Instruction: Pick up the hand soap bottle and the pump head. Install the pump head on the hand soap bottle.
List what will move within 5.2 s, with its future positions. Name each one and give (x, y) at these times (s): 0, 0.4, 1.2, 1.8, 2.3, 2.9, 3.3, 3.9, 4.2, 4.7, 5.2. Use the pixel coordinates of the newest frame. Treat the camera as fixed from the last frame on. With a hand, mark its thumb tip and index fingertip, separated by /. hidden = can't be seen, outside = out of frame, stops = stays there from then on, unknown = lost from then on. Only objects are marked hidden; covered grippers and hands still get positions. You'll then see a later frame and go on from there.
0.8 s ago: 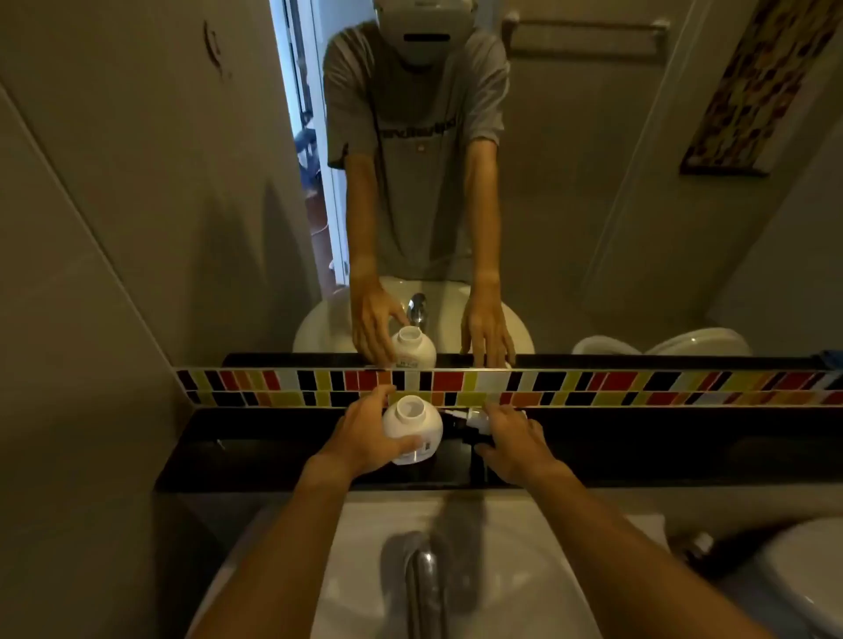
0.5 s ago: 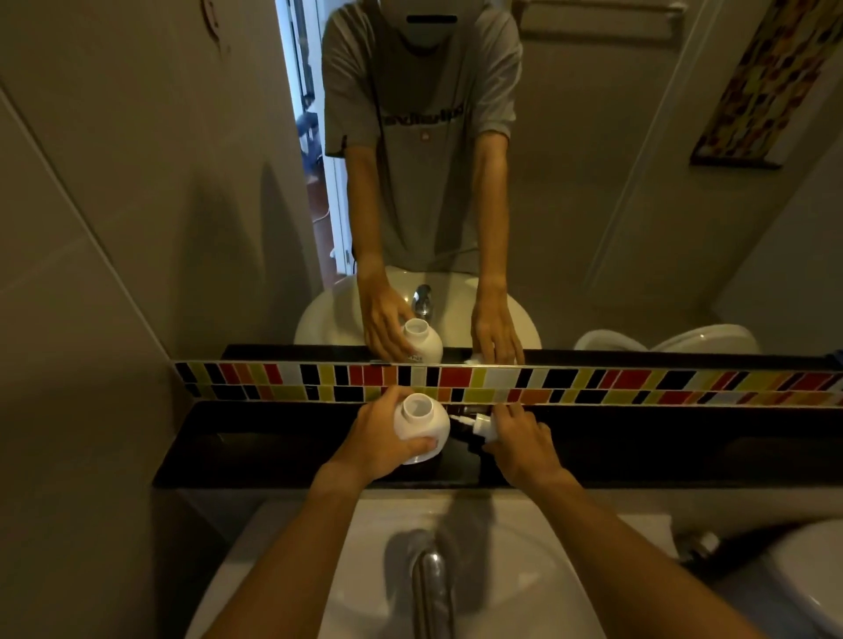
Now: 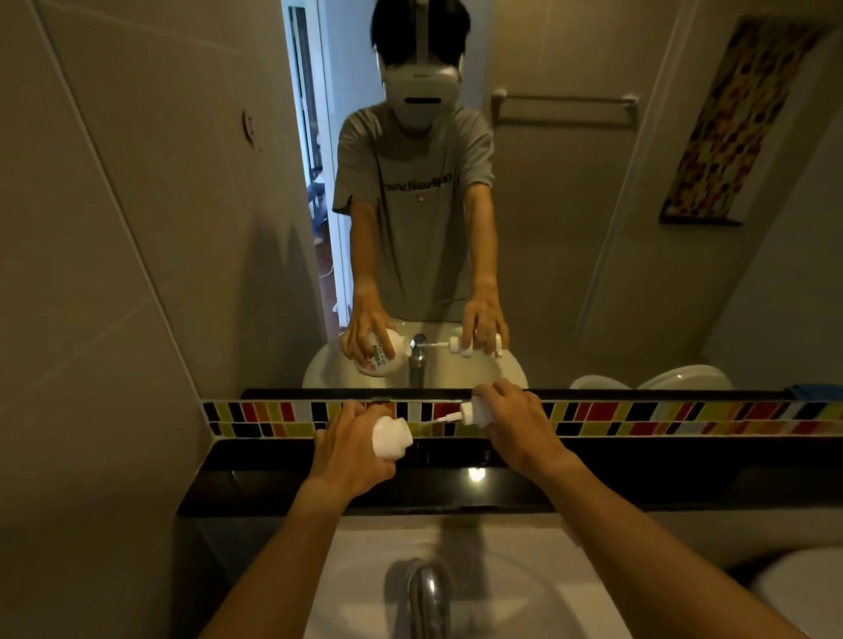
white hand soap bottle: (382, 437) (420, 435) (427, 444) (430, 422) (462, 438) (446, 442) (448, 441) (453, 451) (449, 448) (453, 453) (457, 458)
white pump head: (479, 412) (472, 427) (459, 368) (483, 368) (524, 375) (494, 370) (496, 369) (489, 377) (490, 374) (498, 379) (496, 378)
left hand: (400, 467)/(390, 413) (442, 465)/(427, 407) (459, 437)/(430, 403) (472, 436)/(429, 385) (461, 399)/(441, 391) (487, 444)/(438, 400) (484, 435)/(441, 398) (471, 435)/(448, 413) (477, 440)/(440, 404) (481, 439)/(453, 407) (481, 444)/(455, 420)
right hand: (477, 432)/(471, 394) (470, 444)/(459, 404) (459, 401)/(447, 391) (448, 380)/(461, 396) (472, 373)/(465, 385) (464, 380)/(454, 394) (465, 387)/(467, 383) (494, 392)/(473, 395) (469, 395)/(464, 391) (468, 389)/(465, 394) (480, 397)/(468, 397)

